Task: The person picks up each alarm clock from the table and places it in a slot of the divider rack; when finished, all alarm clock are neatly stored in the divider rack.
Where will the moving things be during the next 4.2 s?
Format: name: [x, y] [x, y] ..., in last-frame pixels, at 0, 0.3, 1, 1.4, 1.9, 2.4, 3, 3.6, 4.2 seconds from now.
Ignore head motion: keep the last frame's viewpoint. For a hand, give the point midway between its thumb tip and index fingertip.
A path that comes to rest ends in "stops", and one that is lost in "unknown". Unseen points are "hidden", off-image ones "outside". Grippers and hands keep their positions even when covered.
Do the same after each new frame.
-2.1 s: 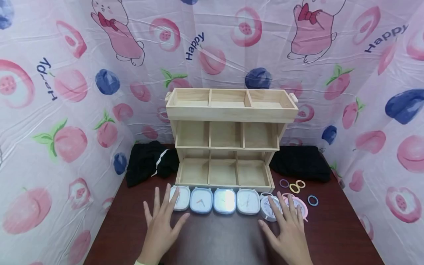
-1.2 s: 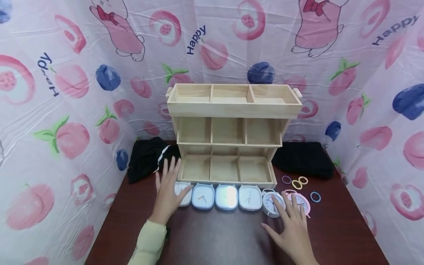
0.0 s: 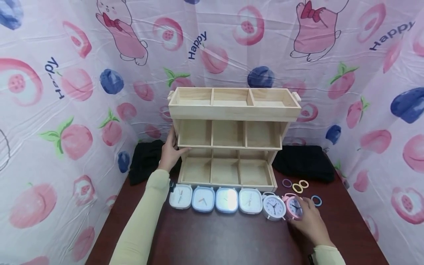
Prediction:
pink round twin-bell alarm clock: [295, 207] [296, 206] [294, 188] [271, 171] [254, 171] [253, 174] stops
right hand: [296, 208] [296, 205] [297, 186] [275, 175] [258, 172] [255, 178] [267, 188] [271, 211] [275, 214]

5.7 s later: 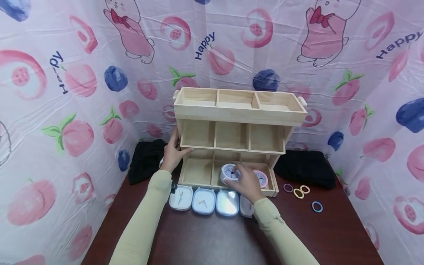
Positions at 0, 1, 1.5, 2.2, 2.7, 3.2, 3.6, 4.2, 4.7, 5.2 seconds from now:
white square alarm clock: [248, 205] [248, 205] [248, 205] [253, 207] [256, 216] [256, 217] [258, 208] [222, 179] [202, 175] [198, 173]
right hand: [233, 177] [229, 180] [242, 189] [252, 211] [256, 219] [257, 220] [261, 211] [226, 185] [205, 178] [200, 176]

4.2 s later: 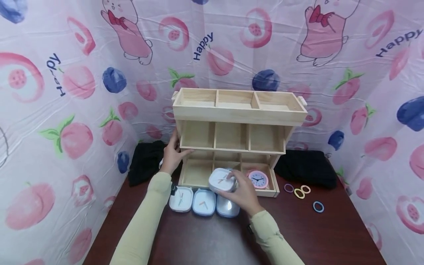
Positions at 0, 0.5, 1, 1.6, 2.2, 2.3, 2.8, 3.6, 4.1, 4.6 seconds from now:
white square alarm clock: [222, 180] [202, 177] [198, 175] stops
blue square alarm clock: [228, 205] [228, 205] [228, 205] [228, 205] [228, 205] [228, 205] [229, 207] [246, 220] [252, 209] [268, 165]
right hand: [227, 187] [205, 180] [200, 177] [200, 179] [212, 189] [216, 193] [227, 210] [246, 222] [254, 212] [271, 171]

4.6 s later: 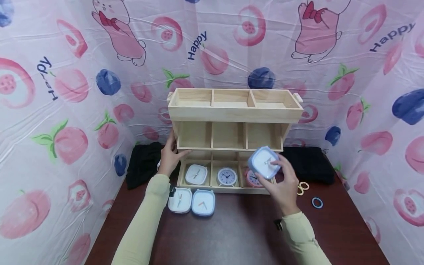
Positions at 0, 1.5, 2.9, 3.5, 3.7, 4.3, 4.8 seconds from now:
blue square alarm clock: [264, 163] [261, 136] stops
blue square alarm clock: [203, 203] [203, 203] [203, 203] [209, 204] [211, 206] [217, 201] [227, 161]
right hand: [268, 170] [263, 145] [204, 207] [210, 208] [214, 209] [222, 207] [232, 169]

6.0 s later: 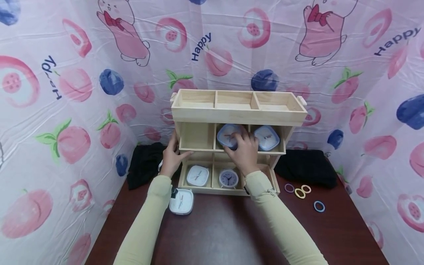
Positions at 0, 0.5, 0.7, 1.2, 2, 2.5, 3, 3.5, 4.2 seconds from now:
white square alarm clock: [181, 202] [181, 202] [181, 202] [181, 201] [182, 203] [192, 211] [202, 200] [200, 153] [196, 135]
right hand: [232, 142] [229, 151] [215, 172] [187, 202] [186, 203] [198, 211] [207, 201] [206, 160] [199, 140]

